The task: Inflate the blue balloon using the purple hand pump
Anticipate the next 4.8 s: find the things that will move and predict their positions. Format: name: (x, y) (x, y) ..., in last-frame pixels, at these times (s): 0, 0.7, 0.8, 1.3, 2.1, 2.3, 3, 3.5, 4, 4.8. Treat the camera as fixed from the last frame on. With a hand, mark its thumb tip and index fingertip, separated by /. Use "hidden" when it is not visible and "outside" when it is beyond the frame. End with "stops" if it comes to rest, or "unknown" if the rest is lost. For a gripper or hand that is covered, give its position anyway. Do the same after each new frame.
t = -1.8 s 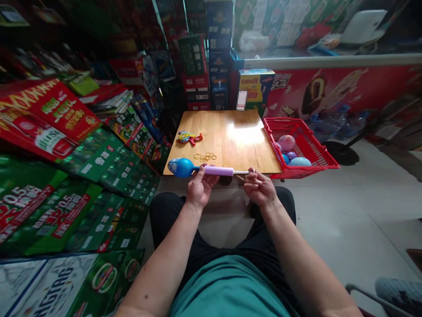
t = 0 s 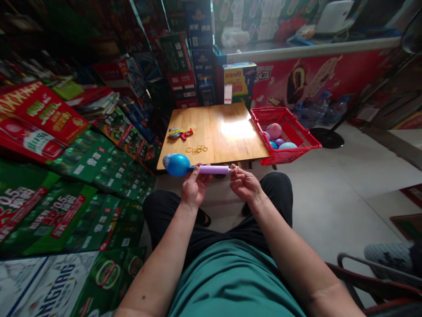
blue balloon: (177, 165) (176, 168) (184, 165) (179, 165) (167, 162) (174, 160) (161, 157) (162, 156) (164, 160) (169, 155)
purple hand pump: (214, 169) (215, 167) (216, 170) (216, 172) (206, 166) (213, 162) (200, 156) (203, 158) (205, 163) (208, 161)
left hand: (196, 167)/(199, 164) (197, 166)/(200, 162) (202, 168)/(205, 165) (203, 170)/(205, 167) (191, 165)/(194, 162) (196, 162)/(199, 159) (187, 156)/(190, 154) (189, 158)/(192, 156) stops
right hand: (237, 168)/(236, 165) (242, 166)/(242, 164) (236, 169)/(235, 167) (235, 172)/(234, 169) (241, 163)/(240, 161) (232, 161)/(232, 158) (238, 155)/(237, 151) (239, 158)/(240, 154) (239, 163)/(238, 160) (241, 161)/(240, 158)

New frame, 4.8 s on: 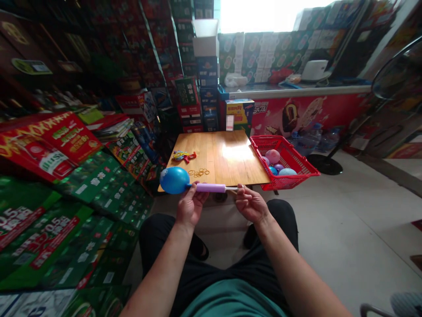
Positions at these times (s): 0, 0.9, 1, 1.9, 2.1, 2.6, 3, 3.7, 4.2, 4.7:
blue balloon: (175, 180) (174, 190) (171, 184) (182, 190) (167, 193) (165, 191) (176, 189) (164, 193) (165, 191) (160, 191)
purple hand pump: (211, 188) (214, 194) (207, 193) (217, 197) (208, 194) (207, 194) (214, 197) (203, 195) stops
left hand: (195, 186)/(197, 183) (198, 192)/(200, 189) (192, 191)/(194, 189) (204, 195)/(206, 192) (195, 194)/(197, 190) (192, 194)/(194, 191) (197, 195)/(199, 192) (190, 195)/(192, 192) stops
right hand: (243, 188)/(242, 186) (235, 194)/(233, 191) (240, 192)/(238, 189) (237, 198)/(235, 195) (245, 192)/(243, 190) (244, 194)/(241, 191) (238, 197)/(236, 195) (244, 194)/(242, 192) stops

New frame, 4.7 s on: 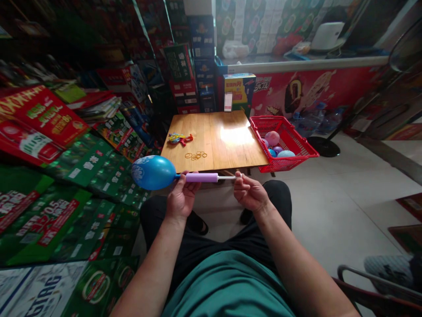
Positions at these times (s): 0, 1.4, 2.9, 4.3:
blue balloon: (154, 173) (167, 171) (150, 173) (149, 177)
purple hand pump: (202, 178) (212, 181) (199, 177) (199, 176)
left hand: (184, 177)/(187, 173) (193, 179)/(196, 176) (184, 178)/(186, 174) (185, 177)/(187, 173)

